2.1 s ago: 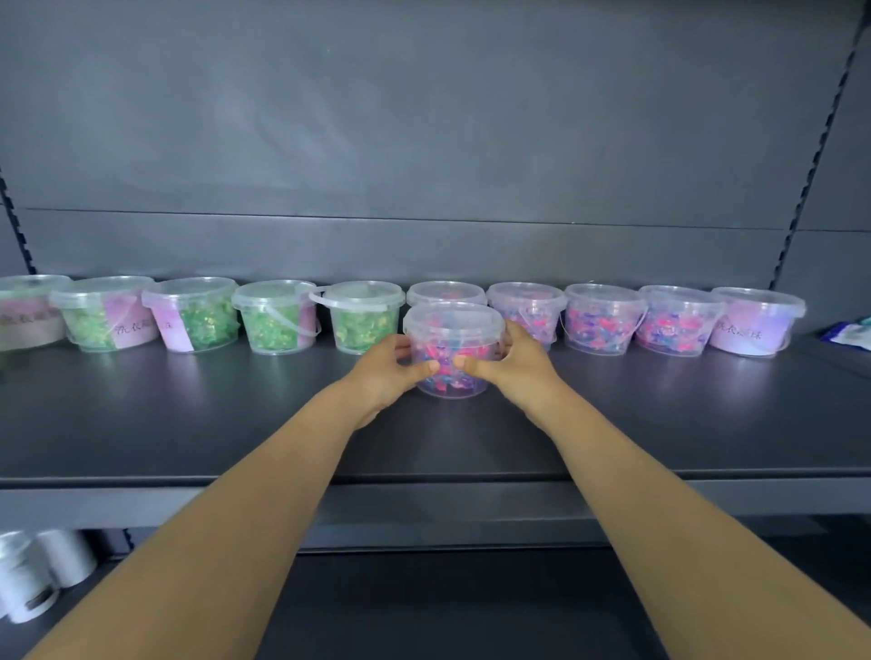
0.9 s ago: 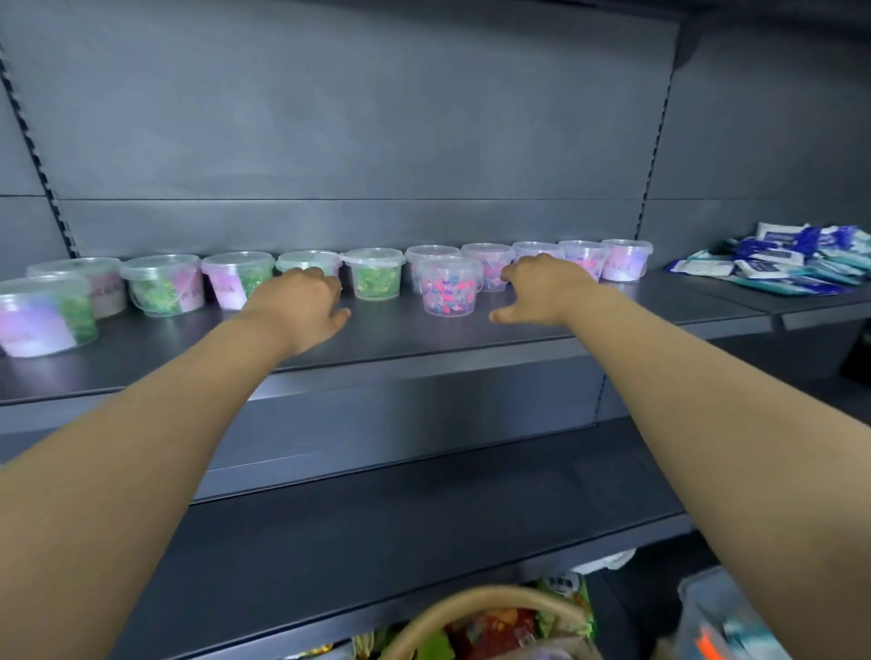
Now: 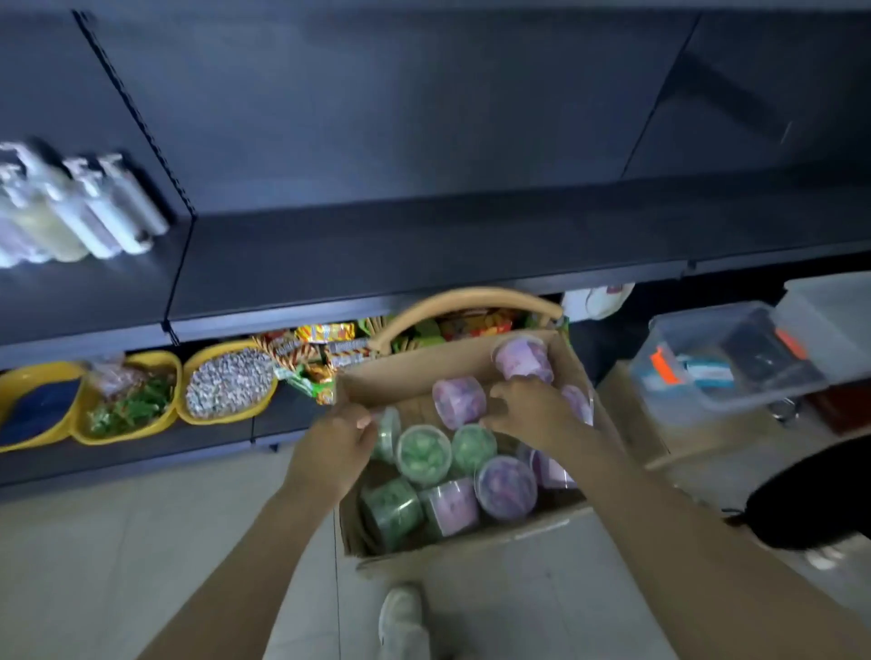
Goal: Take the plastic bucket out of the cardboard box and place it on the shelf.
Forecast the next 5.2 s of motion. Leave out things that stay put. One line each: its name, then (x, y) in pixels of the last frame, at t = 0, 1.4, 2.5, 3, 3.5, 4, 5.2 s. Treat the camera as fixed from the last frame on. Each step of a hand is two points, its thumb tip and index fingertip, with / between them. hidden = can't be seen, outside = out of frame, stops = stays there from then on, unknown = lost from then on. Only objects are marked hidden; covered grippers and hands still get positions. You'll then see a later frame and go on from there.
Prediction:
clear bucket of green pods: (382, 434) (382, 434) (385, 401) (387, 414) (383, 396) (349, 306) outside
clear bucket of pink and blue pods: (459, 401) (459, 401) (459, 399) (457, 402) (459, 382) (446, 315) outside
left hand: (372, 414)/(370, 418) (380, 444)/(370, 438) (408, 419)/(376, 382) (403, 409)/(362, 400) (395, 384)/(368, 383) (345, 282)/(340, 284) unknown
right hand: (480, 412)/(492, 391) (417, 453)/(436, 422) (465, 409)/(468, 380) (456, 425)/(455, 376) (446, 382)/(465, 370) (453, 296)/(453, 301) unknown

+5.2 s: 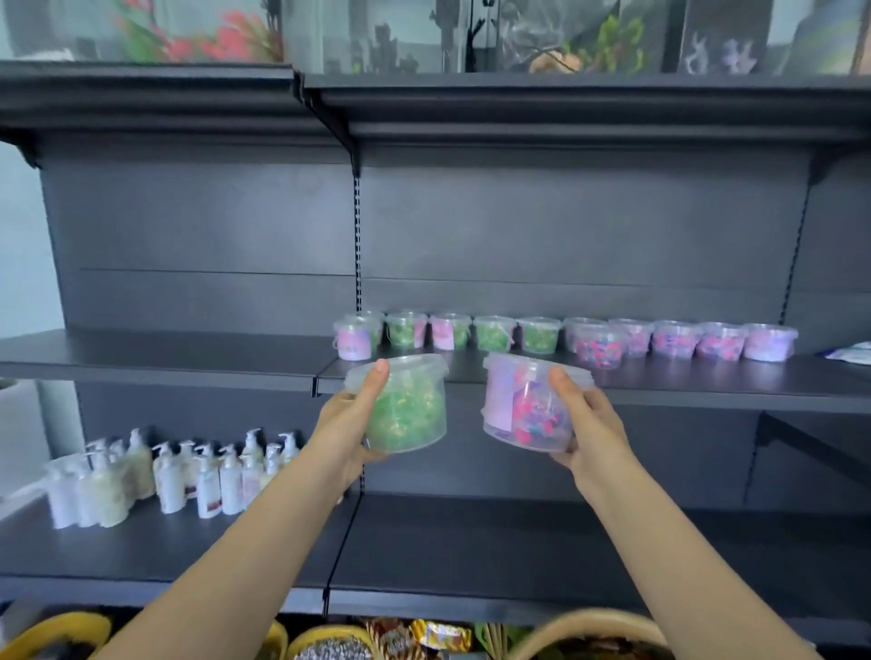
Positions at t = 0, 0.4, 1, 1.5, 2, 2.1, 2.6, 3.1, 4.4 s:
clear bucket of green pods: (401, 403) (370, 347) (401, 342) stops
clear bucket of pink and blue pods: (532, 401) (438, 351) (453, 338) (461, 337) (459, 335) (456, 334) (447, 362) (602, 396) (698, 354)
left hand: (386, 362)/(399, 385) (360, 317)/(361, 333) (412, 321)/(398, 331) (412, 322)/(396, 336) (401, 333)/(393, 348) (397, 340)/(388, 349) (417, 354)/(435, 356) (581, 395)/(576, 387) (689, 350)/(678, 346)
right hand: (550, 367)/(552, 372) (439, 322)/(477, 331) (454, 318)/(480, 320) (460, 317)/(483, 322) (461, 316)/(481, 319) (459, 313)/(480, 316) (455, 343)/(478, 344) (634, 379)/(631, 371) (718, 339)/(706, 341)

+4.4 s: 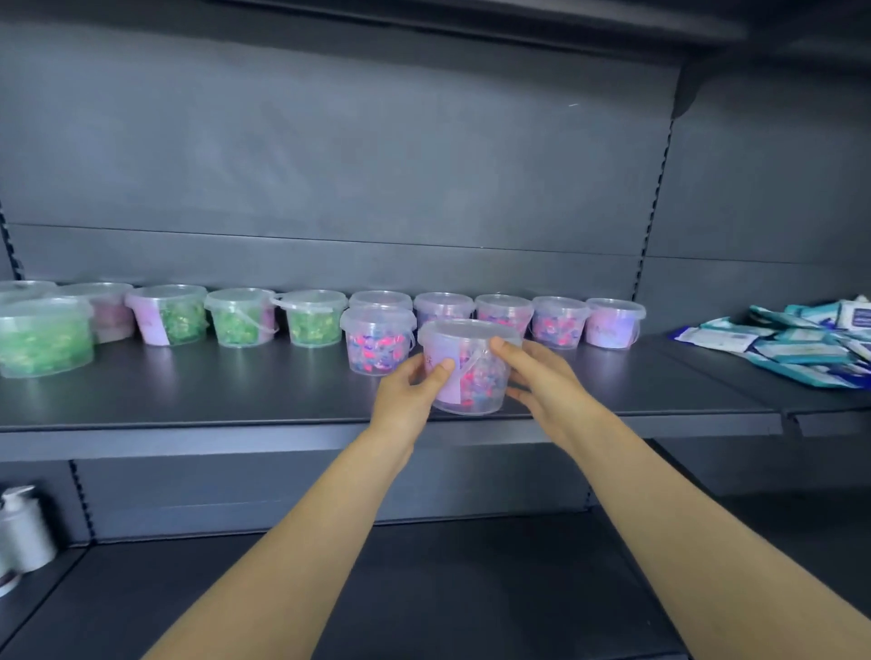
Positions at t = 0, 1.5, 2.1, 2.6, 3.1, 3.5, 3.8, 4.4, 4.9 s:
clear bucket of pink and blue pods: (467, 366) (448, 339) stops
left hand: (449, 362)/(443, 351) (387, 373)/(369, 358) (119, 503)/(105, 438) outside outside outside outside outside outside
right hand: (491, 343)/(485, 342) (498, 369)/(508, 337) (499, 513)/(519, 428) outside outside outside outside outside outside

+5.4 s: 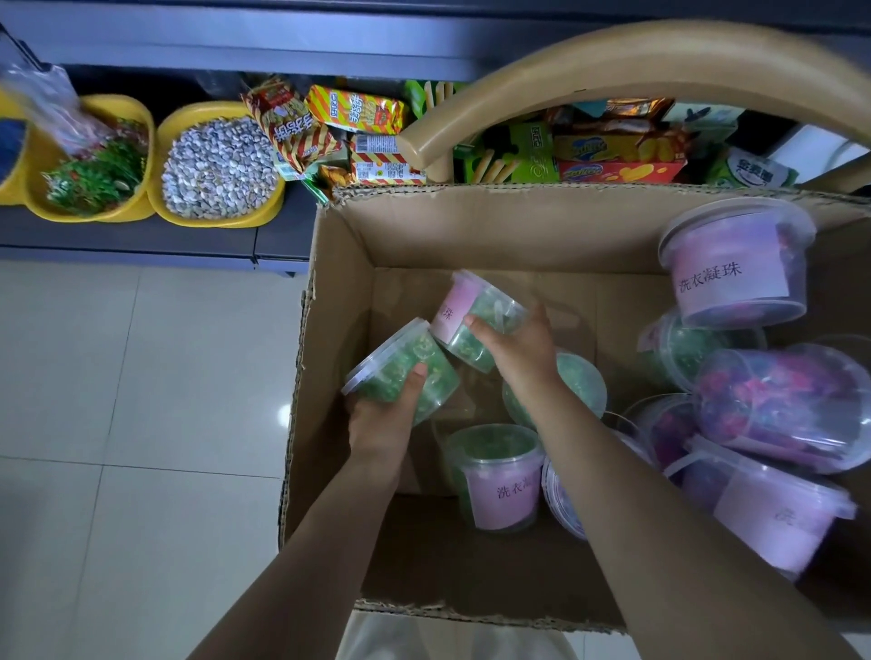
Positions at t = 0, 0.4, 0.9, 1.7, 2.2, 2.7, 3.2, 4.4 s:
clear bucket of green pods with pink label: (479, 320) (483, 320) (579, 334) hidden hidden hidden hidden hidden
left hand: (417, 362)/(373, 374) (416, 355)/(390, 370) (396, 384)/(392, 354) unknown
right hand: (454, 312)/(518, 305) (455, 312)/(504, 314) (562, 342)/(641, 305) unknown

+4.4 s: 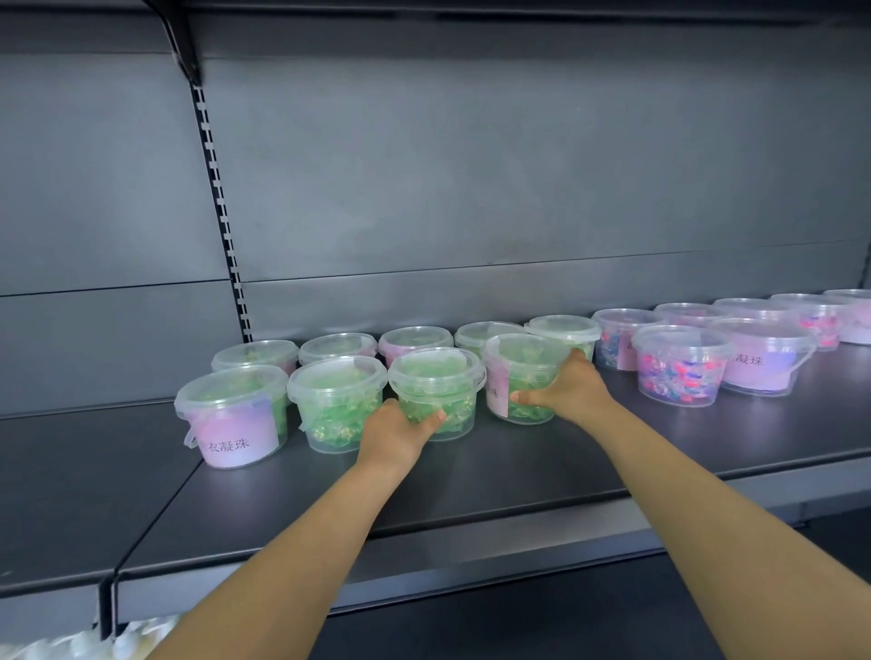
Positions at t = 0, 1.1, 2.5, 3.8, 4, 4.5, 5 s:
left hand: (440, 407)/(418, 414) (411, 421)/(389, 393) outside outside outside outside outside
right hand: (506, 402)/(553, 362) (582, 441)/(588, 377) outside outside outside outside outside

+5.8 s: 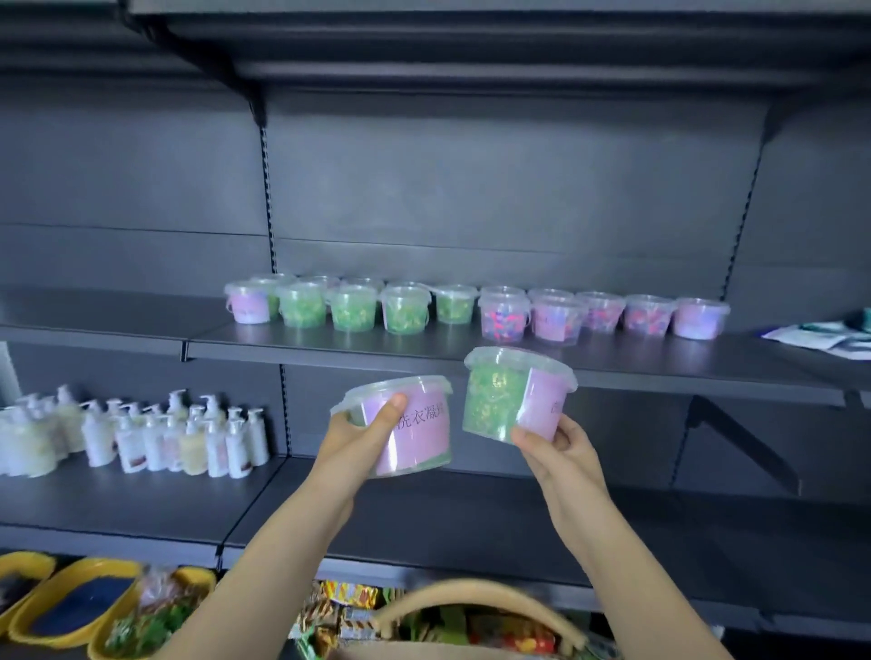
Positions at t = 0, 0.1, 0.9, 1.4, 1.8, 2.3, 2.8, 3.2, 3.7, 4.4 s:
clear bucket of green pods with pink label: (400, 426) (378, 398) (225, 307) (229, 315) stops
clear bucket of green pods with pink label: (516, 396) (492, 372) (313, 313) (298, 313) (309, 313) (400, 307) (457, 321) (456, 317) (457, 314) (444, 308)
left hand: (403, 392)/(392, 407) (377, 366)/(368, 379) (231, 300)/(212, 286) (233, 316)/(227, 315) (222, 335)/(215, 343) (393, 316)/(391, 313) (448, 329)/(436, 325) (446, 326)/(434, 323) (448, 324)/(439, 327) (413, 327)/(407, 313)
right hand: (505, 436)/(527, 410) (467, 406)/(483, 382) (289, 332)/(317, 316) (277, 333)/(309, 313) (292, 335)/(319, 314) (393, 335)/(421, 306) (454, 330)/(465, 321) (451, 327)/(470, 321) (453, 325)/(470, 318) (461, 329)/(480, 324)

